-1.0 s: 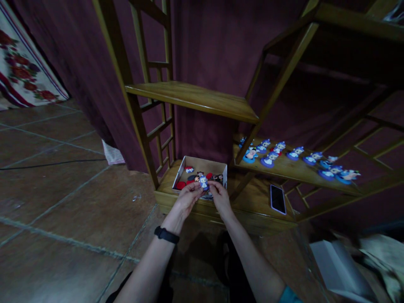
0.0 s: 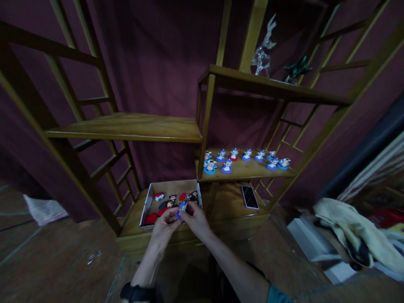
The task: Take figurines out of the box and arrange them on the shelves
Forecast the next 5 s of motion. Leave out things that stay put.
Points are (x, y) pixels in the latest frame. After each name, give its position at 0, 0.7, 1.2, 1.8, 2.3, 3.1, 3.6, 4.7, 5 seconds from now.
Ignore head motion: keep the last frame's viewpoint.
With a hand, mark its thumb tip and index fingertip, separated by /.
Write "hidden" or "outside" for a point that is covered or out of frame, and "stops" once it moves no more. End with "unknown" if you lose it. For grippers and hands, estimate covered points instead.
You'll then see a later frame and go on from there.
white and purple figurine on a round base: (182, 209) (270, 170) (264, 162) (262, 163) (260, 165) stops
white and purple figurine: (160, 197) (160, 197) (160, 197) (160, 197) (160, 197) (163, 196) (164, 196) (132, 208) (129, 210)
left hand: (184, 220)/(181, 210) (182, 214)/(180, 205) (182, 214)/(181, 205) (182, 214)/(181, 206) (165, 215)/(164, 209) (141, 220)/(137, 216) (134, 222)/(130, 217) (131, 211)/(131, 206) (126, 213)/(127, 209)

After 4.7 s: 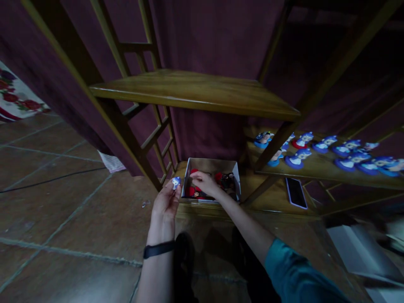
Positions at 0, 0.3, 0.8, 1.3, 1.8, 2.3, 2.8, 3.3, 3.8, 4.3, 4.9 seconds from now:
white and purple figurine: (176, 182) (172, 183) (168, 184) (185, 181) (216, 186) (225, 185) stops
round purple figurine base: hidden hidden (189, 193) (204, 188) (216, 190) (216, 188) stops
left hand: (175, 184)/(175, 180) (171, 185)/(171, 181) (167, 186)/(167, 181) (189, 186)/(187, 184) (218, 191)/(215, 187) (220, 193)/(215, 183) (223, 194)/(217, 185) (221, 192)/(216, 190) stops
right hand: (192, 183)/(188, 179) (189, 196)/(190, 188) (190, 197)/(187, 192) (206, 186)/(208, 186) (216, 190)/(215, 183) (226, 184)/(226, 180) (224, 187)/(224, 180) stops

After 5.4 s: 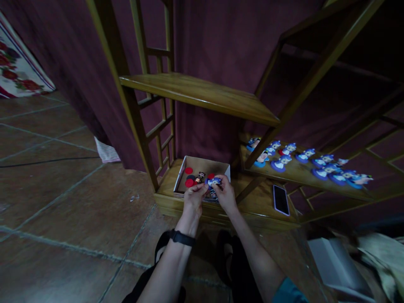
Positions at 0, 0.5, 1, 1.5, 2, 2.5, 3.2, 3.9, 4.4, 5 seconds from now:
white and purple figurine: (215, 181) (215, 181) (214, 182) (208, 179) (210, 183) (209, 182) (211, 182) (209, 180) (204, 177) (208, 175)
round purple figurine base: (208, 182) (208, 181) (208, 183) (210, 186) (210, 190) (210, 187) (208, 182) (209, 185) (206, 183) (209, 181)
left hand: (209, 186)/(206, 185) (210, 187)/(207, 185) (211, 186)/(207, 186) (207, 186)/(206, 183) (208, 188)/(205, 185) (208, 187)/(206, 184) (208, 187)/(204, 181) (206, 183)/(204, 180) stops

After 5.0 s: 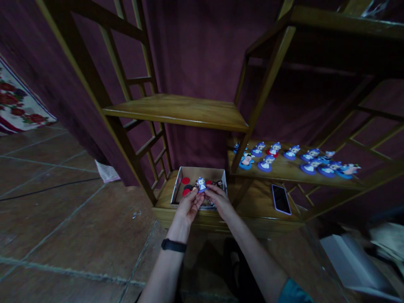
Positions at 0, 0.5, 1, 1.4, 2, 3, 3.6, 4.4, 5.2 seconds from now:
white and purple figurine: (201, 183) (200, 185) (200, 185) (199, 185) (204, 188) (202, 187) (208, 192) (202, 190) (202, 188)

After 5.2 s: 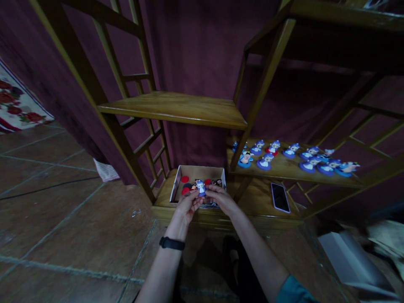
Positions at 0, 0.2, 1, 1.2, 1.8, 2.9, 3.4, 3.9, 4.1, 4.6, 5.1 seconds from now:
white and purple figurine: (201, 187) (200, 186) (201, 187) (201, 188) (199, 190) (235, 256) outside outside outside (240, 273) (244, 269)
round purple figurine base: (201, 194) (201, 193) (201, 193) (201, 194) (200, 197) (236, 271) outside outside outside (242, 290) (236, 281)
left hand: (200, 191)/(199, 191) (199, 190)/(199, 191) (199, 190)/(199, 190) (199, 190)/(199, 190) (197, 193)/(198, 193) (237, 289)/(228, 258) outside outside outside outside/(229, 275) outside/(225, 264)
right hand: (206, 192)/(203, 188) (205, 193)/(202, 187) (205, 193)/(202, 187) (205, 194)/(202, 188) (204, 197)/(201, 191) (248, 282)/(235, 247) outside/(241, 290) outside outside/(244, 299) outside/(246, 265) (247, 299)/(240, 254)

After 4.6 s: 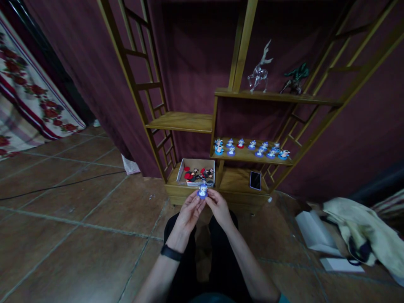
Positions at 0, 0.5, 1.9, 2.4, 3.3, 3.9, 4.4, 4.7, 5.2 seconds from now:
white and purple figurine: (203, 190) (205, 189) (202, 187) (204, 188) (206, 186) (212, 185) (221, 184) (238, 166) (245, 147)
round purple figurine base: (203, 195) (201, 192) (203, 193) (204, 194) (207, 192) (212, 190) (221, 189) (236, 169) (244, 150)
left hand: (200, 199)/(199, 191) (200, 197)/(197, 188) (198, 194)/(202, 192) (199, 193)/(203, 193) (204, 195)/(204, 190) (210, 192)/(207, 185) (219, 191)/(216, 181) (218, 191)/(216, 183) (207, 197)/(206, 190)
right hand: (206, 199)/(207, 190) (204, 197)/(205, 186) (209, 195)/(206, 190) (210, 195)/(208, 195) (213, 194)/(210, 190) (214, 194)/(214, 186) (220, 193)/(219, 184) (236, 173)/(235, 168) (244, 153)/(244, 151)

